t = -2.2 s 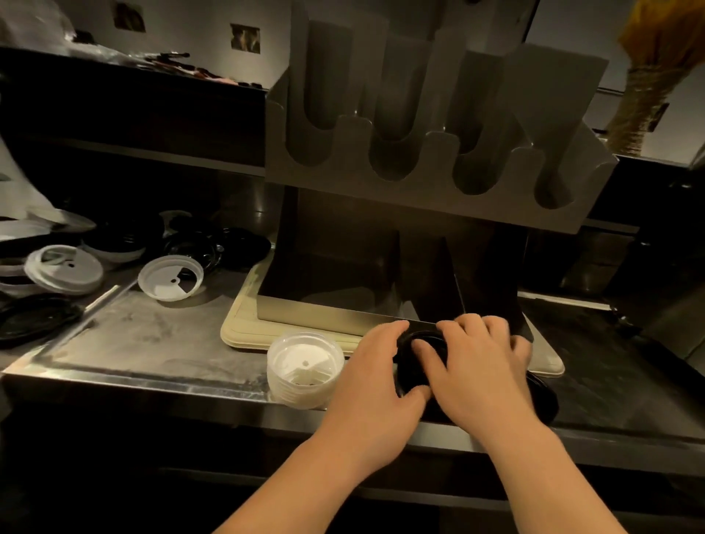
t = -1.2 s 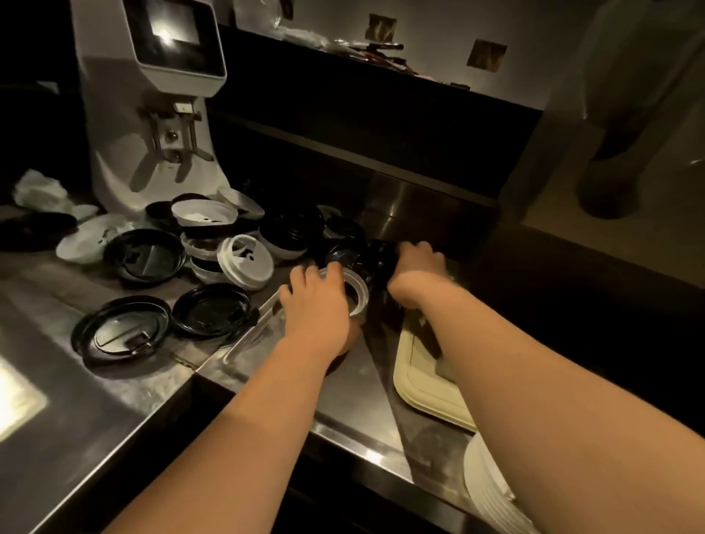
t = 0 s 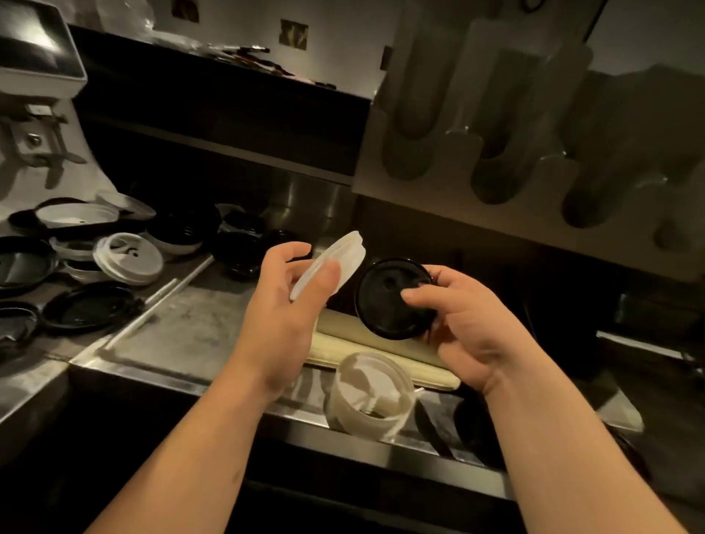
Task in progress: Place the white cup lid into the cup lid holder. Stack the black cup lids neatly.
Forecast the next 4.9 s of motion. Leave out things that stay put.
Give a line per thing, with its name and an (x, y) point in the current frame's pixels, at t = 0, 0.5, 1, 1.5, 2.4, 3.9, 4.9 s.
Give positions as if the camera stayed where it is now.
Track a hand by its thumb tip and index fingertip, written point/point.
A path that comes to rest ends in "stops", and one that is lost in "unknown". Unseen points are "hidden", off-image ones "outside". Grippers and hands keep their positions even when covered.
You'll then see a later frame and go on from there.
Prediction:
white cup lid: (328, 266) (474, 368) (486, 364) (494, 372) (459, 371) (381, 384) (374, 383)
black cup lid: (394, 298) (549, 350) (520, 407) (530, 408) (523, 404) (529, 408) (529, 408)
left hand: (332, 266)/(313, 240) (505, 394)/(458, 331) (517, 395)/(469, 329) (526, 412)/(485, 338) (496, 412)/(456, 378) (374, 415)/(392, 337) (283, 287)/(278, 262)
right hand: (399, 298)/(398, 276) (566, 377)/(572, 368) (558, 433)/(537, 421) (554, 452)/(542, 435) (550, 449)/(538, 431) (412, 375)/(403, 360) (373, 345)/(373, 339)

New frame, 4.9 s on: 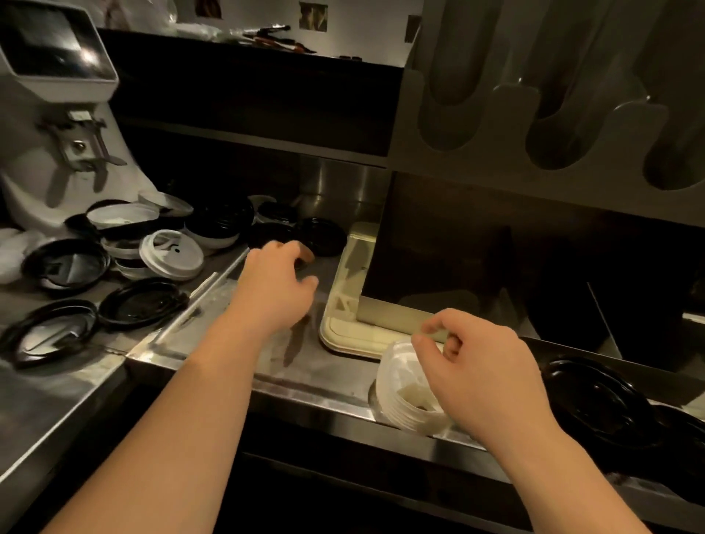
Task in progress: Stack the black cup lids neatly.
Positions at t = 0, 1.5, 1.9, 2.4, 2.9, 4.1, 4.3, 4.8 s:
black cup lid: (270, 238) (625, 355) (663, 361) (588, 349) (567, 376) (573, 384) stops
left hand: (316, 274)/(309, 249) outside (689, 460)/outside (645, 458)/(582, 324) (640, 447)/(554, 333) (635, 455)/(551, 339) (631, 453)/(551, 339) (622, 451)/(572, 351)
right hand: (414, 331)/(414, 325) outside/(702, 379) outside (665, 352)/(657, 352) (617, 372)/(621, 377) (620, 366)/(602, 340) (611, 361)/(591, 333) (600, 362)/(577, 342)

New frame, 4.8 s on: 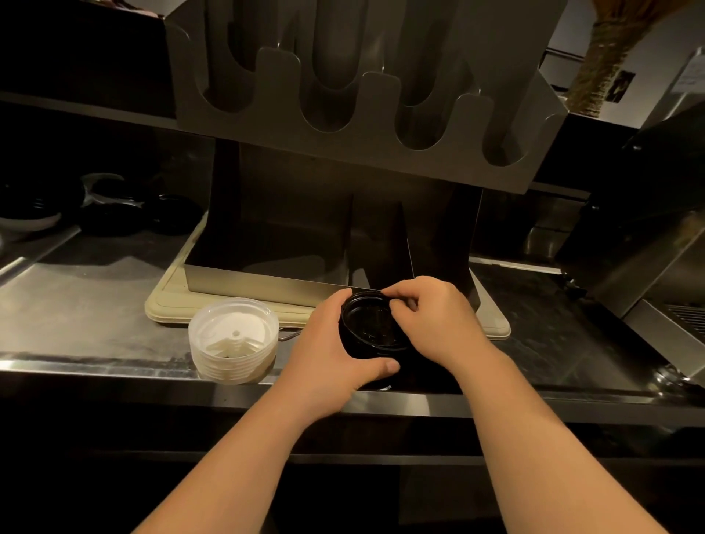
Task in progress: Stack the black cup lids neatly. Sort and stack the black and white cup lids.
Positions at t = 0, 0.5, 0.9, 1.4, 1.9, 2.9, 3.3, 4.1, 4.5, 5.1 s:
black cup lid: (374, 319) (359, 325) (370, 318) stops
black cup lid: hidden hidden hidden (63, 203) (104, 226) (39, 194) (22, 180) (81, 190) outside outside
black cup lid: hidden hidden hidden hidden hidden hidden hidden (95, 205) outside outside
left hand: (397, 364)/(364, 291) (384, 356)/(365, 284) (351, 332)/(337, 270) (120, 228)/(118, 235) (111, 241)/(112, 227) (86, 202)/(21, 162) (75, 192)/outside (126, 216)/(85, 172) outside outside
right hand: (393, 299)/(382, 285) (354, 320)/(353, 285) (346, 305)/(339, 277) (120, 236)/(121, 237) (154, 197)/(174, 181) (128, 238)/(118, 203) (106, 250)/(118, 210) (95, 168)/(91, 184) (25, 191)/(44, 164) outside/(14, 180)

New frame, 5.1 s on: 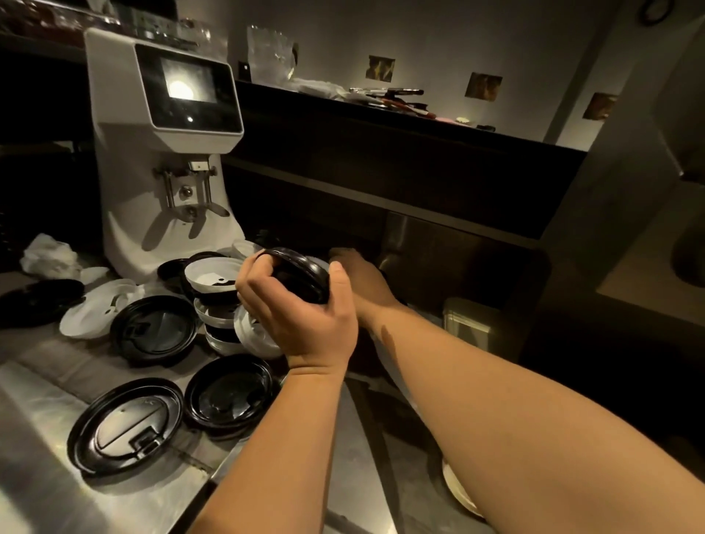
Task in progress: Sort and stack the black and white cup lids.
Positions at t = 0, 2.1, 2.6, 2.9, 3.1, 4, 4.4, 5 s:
black cup lid: (295, 274) hidden hidden hidden outside hidden outside hidden
black cup lid: (293, 286) hidden hidden hidden outside outside outside outside
white cup lid: hidden hidden hidden hidden (577, 533) outside outside outside

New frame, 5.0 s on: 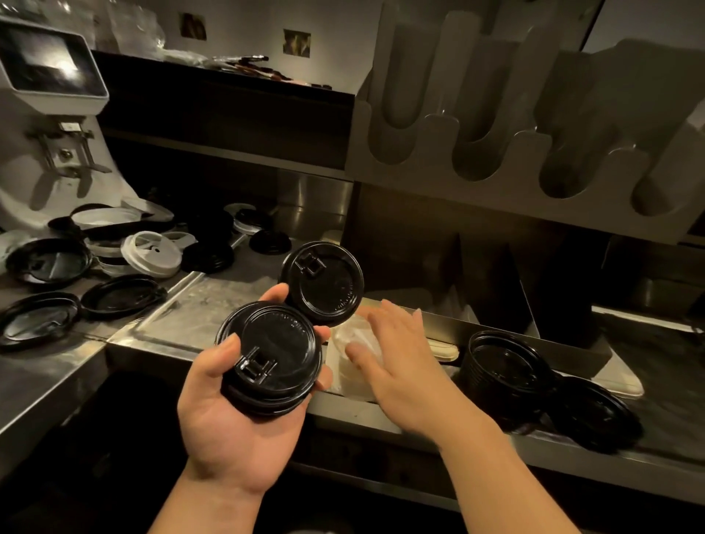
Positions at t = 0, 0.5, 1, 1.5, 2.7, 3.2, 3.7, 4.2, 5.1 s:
black cup lid: (322, 283) (549, 314) (687, 359) (608, 408) outside outside outside hidden hidden
black cup lid: (268, 351) (530, 405) (624, 418) (618, 450) (611, 447) (651, 419) (641, 409) (597, 407) outside
black cup lid: (267, 371) (525, 421) (647, 426) (642, 455) (613, 466) (592, 451) (635, 470) (649, 481) (638, 425)
left hand: (250, 337)/(300, 288) (550, 482)/(568, 364) (664, 461)/(646, 353) (658, 493)/(620, 378) (653, 449)/(586, 389) (525, 370)/(596, 396) (595, 387)/(608, 410) (583, 391)/(619, 402) (569, 388)/(571, 387)
right hand: (352, 336)/(351, 305) (580, 362)/(550, 317) (691, 391)/(703, 389) (617, 433)/(631, 382) (589, 519)/(585, 399) (629, 489)/(649, 361) (628, 415)/(661, 384) (588, 406)/(610, 367) (601, 494)/(651, 383)

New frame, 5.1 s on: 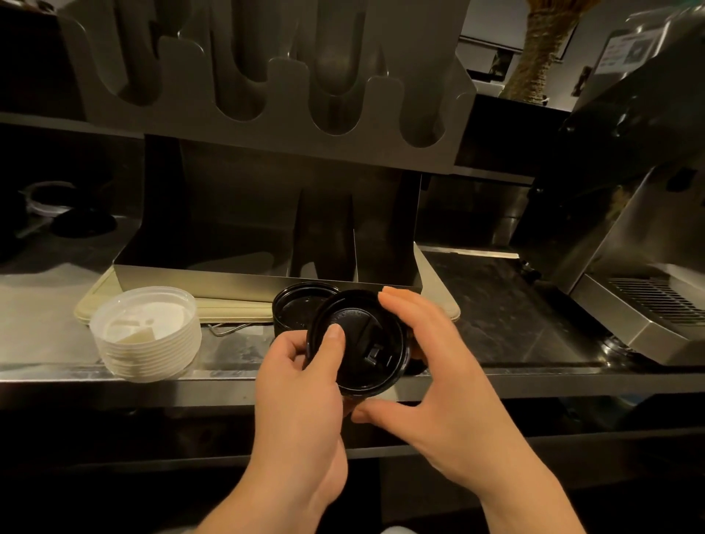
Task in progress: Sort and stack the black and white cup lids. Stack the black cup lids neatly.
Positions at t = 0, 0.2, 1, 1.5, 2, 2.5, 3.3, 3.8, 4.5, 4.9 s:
black cup lid: (358, 342) (365, 337) (401, 328) (393, 328) (372, 330) stops
white cup lid: hidden hidden hidden hidden outside outside outside (30, 175) (158, 306) (157, 320)
black cup lid: hidden hidden hidden hidden outside outside outside outside (50, 245) (55, 245)
left hand: (331, 321)/(336, 320) (340, 322)/(345, 322) (320, 321)/(321, 349) (289, 312)/(294, 346) (7, 269)/outside outside outside outside (17, 295)/(26, 282) (23, 295)/(31, 280)
right hand: (348, 415)/(372, 300) (346, 406)/(377, 292) (400, 340)/(403, 293) (381, 311)/(394, 281) (206, 271)/(203, 260) outside outside (62, 162)/(22, 126) (132, 271)/(118, 280) (140, 292)/(117, 295)

